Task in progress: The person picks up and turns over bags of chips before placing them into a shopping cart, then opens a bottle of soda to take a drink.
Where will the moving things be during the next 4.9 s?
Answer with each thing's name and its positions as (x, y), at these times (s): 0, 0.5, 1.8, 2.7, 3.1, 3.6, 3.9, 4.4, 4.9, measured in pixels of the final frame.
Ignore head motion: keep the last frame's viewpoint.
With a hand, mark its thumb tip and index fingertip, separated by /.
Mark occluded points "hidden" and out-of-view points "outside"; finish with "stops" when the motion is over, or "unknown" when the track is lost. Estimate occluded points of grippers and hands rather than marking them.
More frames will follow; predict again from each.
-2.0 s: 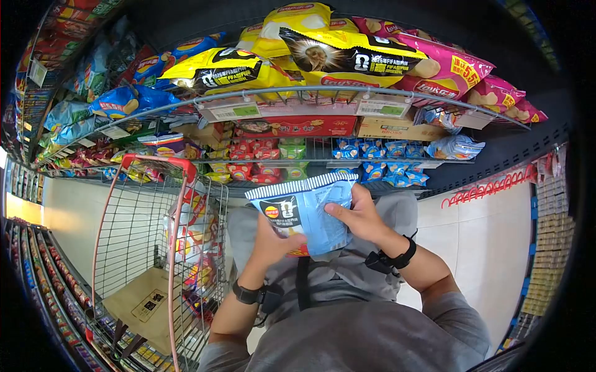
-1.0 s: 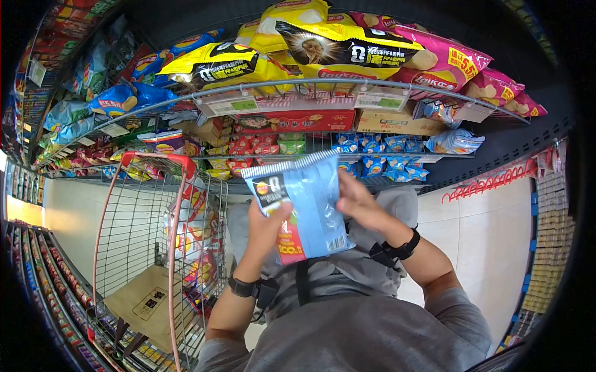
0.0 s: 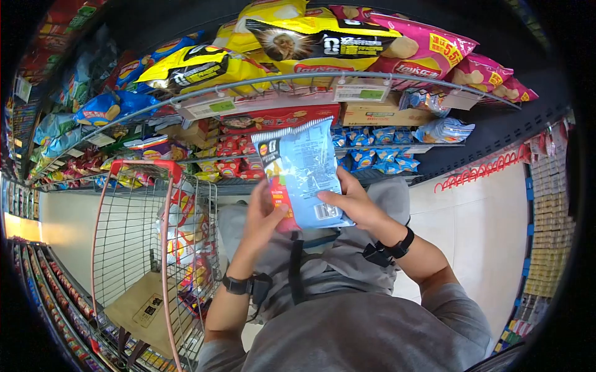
light blue striped Lay's chip bag: (301, 177) (282, 169) (415, 132) (408, 132) stops
white and red Lay's chip bag: (182, 206) (182, 206) (182, 206) (182, 206) (179, 218) (179, 213) (172, 210) (148, 226) (287, 215)
left hand: (286, 204)/(271, 180) (296, 198)/(281, 175) (412, 127)/(409, 120) (270, 244)/(271, 232) (154, 235)/(145, 222) (173, 211)/(171, 224) (158, 214)/(154, 218) (110, 269)/(105, 276) (228, 213)/(204, 195)
right hand: (319, 196)/(319, 170) (331, 210)/(330, 168) (440, 145)/(450, 128) (303, 200)/(292, 192) (220, 245)/(207, 243) (271, 232)/(261, 229) (285, 228)/(275, 224) (281, 233)/(268, 213) (290, 250)/(283, 213)

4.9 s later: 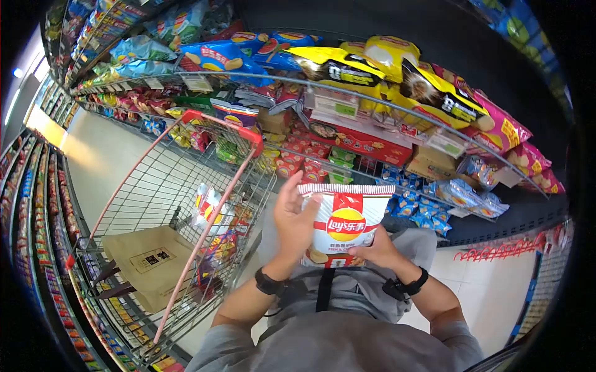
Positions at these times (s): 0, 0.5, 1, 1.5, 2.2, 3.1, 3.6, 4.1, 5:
white and red Lay's chip bag: (343, 224) (305, 214) (323, 211) (367, 209) (356, 191) (364, 216) (367, 225) (370, 210) (373, 187)
left hand: (320, 197)/(300, 173) (294, 225)/(288, 207) (310, 215)/(307, 204) (359, 209)/(355, 199) (361, 219)/(347, 192) (355, 223)/(346, 203) (362, 226)/(355, 209) (358, 217)/(353, 205) (373, 219)/(360, 186)
right hand: (348, 250)/(352, 217) (309, 221)/(311, 207) (335, 217)/(334, 203) (386, 215)/(381, 203) (373, 236)/(382, 201) (380, 232)/(383, 208) (385, 229)/(386, 207) (389, 209)/(381, 204) (378, 233)/(392, 196)

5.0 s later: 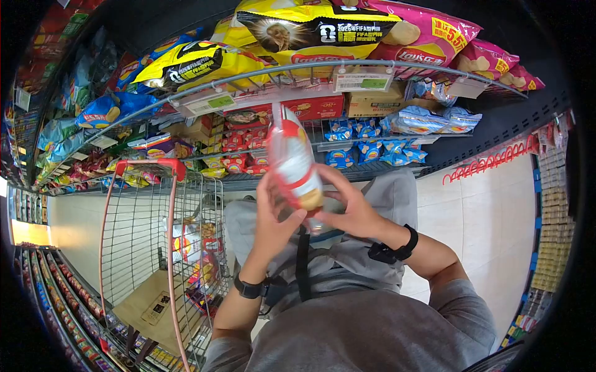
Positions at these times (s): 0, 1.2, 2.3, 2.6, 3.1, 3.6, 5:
white and red Lay's chip bag: (295, 166) (370, 122) stops
purple and blue Lay's chip bag: (202, 275) (202, 275) (202, 275) (202, 275) (202, 275) (206, 291) (271, 206)
left hand: (304, 206)/(277, 174) (354, 132)/(346, 112) (251, 242)/(250, 235) (252, 238)/(250, 231) (230, 266)/(229, 259) (233, 288)/(232, 282) (222, 243)/(215, 223)
right hand: (318, 217)/(319, 168) (395, 140)/(402, 120) unknown

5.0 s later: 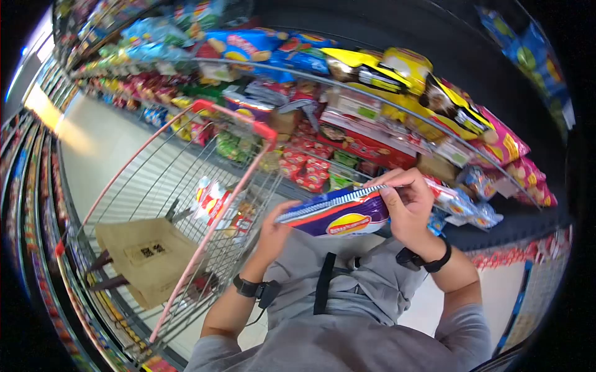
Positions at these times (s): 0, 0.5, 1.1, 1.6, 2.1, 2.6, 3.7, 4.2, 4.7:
purple and blue Lay's chip bag: (337, 214) (375, 223) (351, 227) (367, 201) (352, 219) (351, 208) (359, 186) (351, 167) (305, 124)
left hand: (297, 221)/(298, 202) (386, 218)/(380, 205) (351, 200)/(354, 202) (375, 221)/(366, 191) (351, 207)/(347, 199) (352, 198)/(348, 191) (363, 207)/(349, 173) (344, 165)/(335, 141) (282, 110)/(286, 99)
right hand: (384, 187)/(390, 184) (426, 207)/(428, 193) (384, 225)/(379, 216) (377, 219)/(382, 197) (383, 214)/(384, 195) (382, 209)/(373, 199) (368, 214)/(379, 186) (372, 166)/(372, 152) (317, 133)/(321, 127)

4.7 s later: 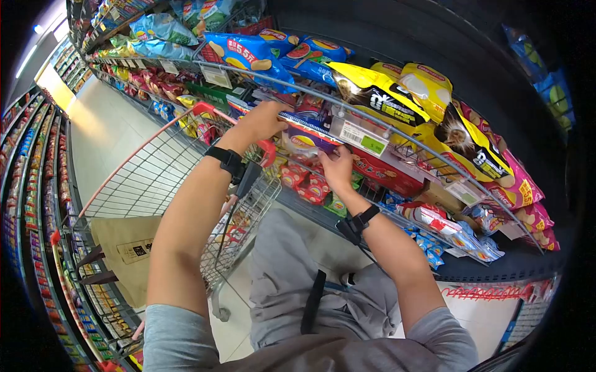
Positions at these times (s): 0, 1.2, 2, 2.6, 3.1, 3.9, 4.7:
purple and blue Lay's chip bag: (309, 139) (296, 139) stops
white and red Lay's chip bag: hidden (197, 202) (349, 225) (371, 248) (368, 228) (363, 244) (364, 234)
left hand: (284, 125)/(290, 112) (186, 193)/(186, 190) (333, 198)/(320, 155) (362, 261)/(358, 230) (347, 262)/(346, 228) (352, 261)/(344, 224) (345, 238)/(337, 215)
right hand: (321, 152)/(326, 145) (210, 184)/(211, 176) (358, 248)/(364, 221) (381, 261)/(383, 244) (369, 247)/(378, 229) (382, 243)/(382, 230) (376, 244)/(370, 233)

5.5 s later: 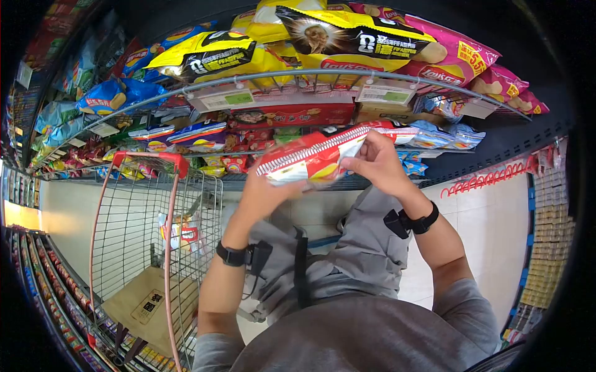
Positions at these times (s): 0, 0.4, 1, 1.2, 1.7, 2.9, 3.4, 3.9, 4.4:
white and red Lay's chip bag: (312, 161) (309, 133) (317, 134) (318, 135) (321, 133) (325, 136) stops
white and red Lay's chip bag: (181, 233) (181, 233) (181, 233) (181, 233) (181, 233) (187, 230) (163, 225) (113, 223) (325, 205)
left hand: (302, 183)/(288, 148) (301, 147)/(291, 121) (306, 146)/(296, 123) (304, 143)/(300, 125) (301, 139)/(302, 129) (159, 217)/(162, 220) (149, 217)/(145, 218) (78, 240)/(67, 239) (313, 210)/(289, 175)
right hand: (343, 163)/(342, 135) (344, 143)/(343, 123) (511, 338)/(509, 342) unknown

